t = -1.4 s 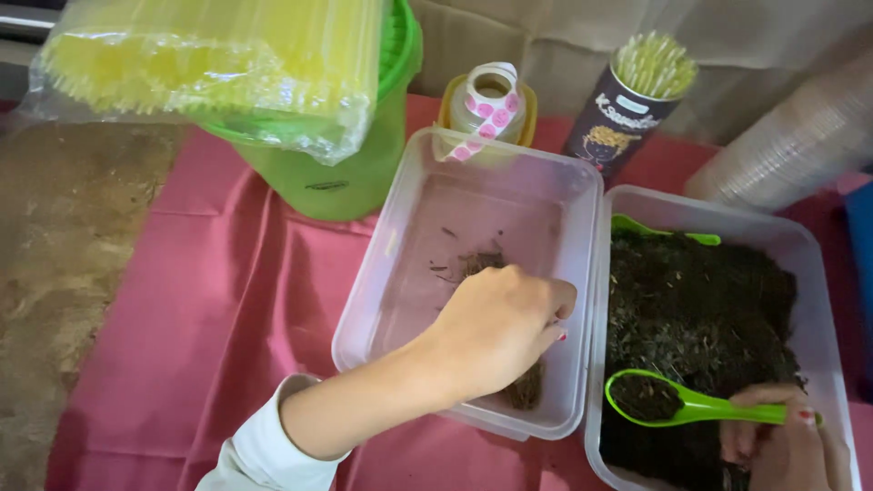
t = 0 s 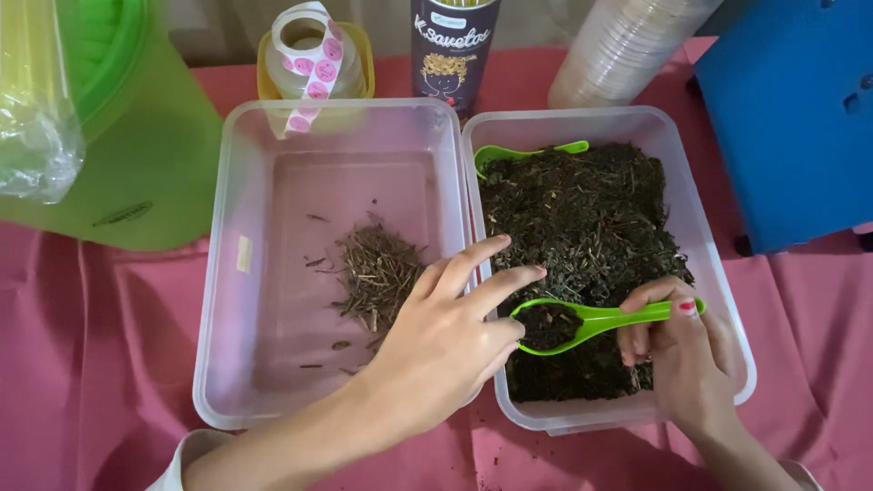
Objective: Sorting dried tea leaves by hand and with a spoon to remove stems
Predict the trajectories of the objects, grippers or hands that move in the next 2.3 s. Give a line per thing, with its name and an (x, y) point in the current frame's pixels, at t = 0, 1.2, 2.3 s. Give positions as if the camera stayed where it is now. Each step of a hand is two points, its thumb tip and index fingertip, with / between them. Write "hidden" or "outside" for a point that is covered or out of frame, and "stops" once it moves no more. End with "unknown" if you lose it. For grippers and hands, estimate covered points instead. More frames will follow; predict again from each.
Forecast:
green plastic spoon: (595, 321) (595, 323) (614, 310)
left hand: (515, 337)/(506, 353) (524, 337)/(517, 343) (365, 299)/(370, 298)
right hand: (684, 296)/(628, 312) (678, 297)/(627, 315) (691, 277)/(651, 295)

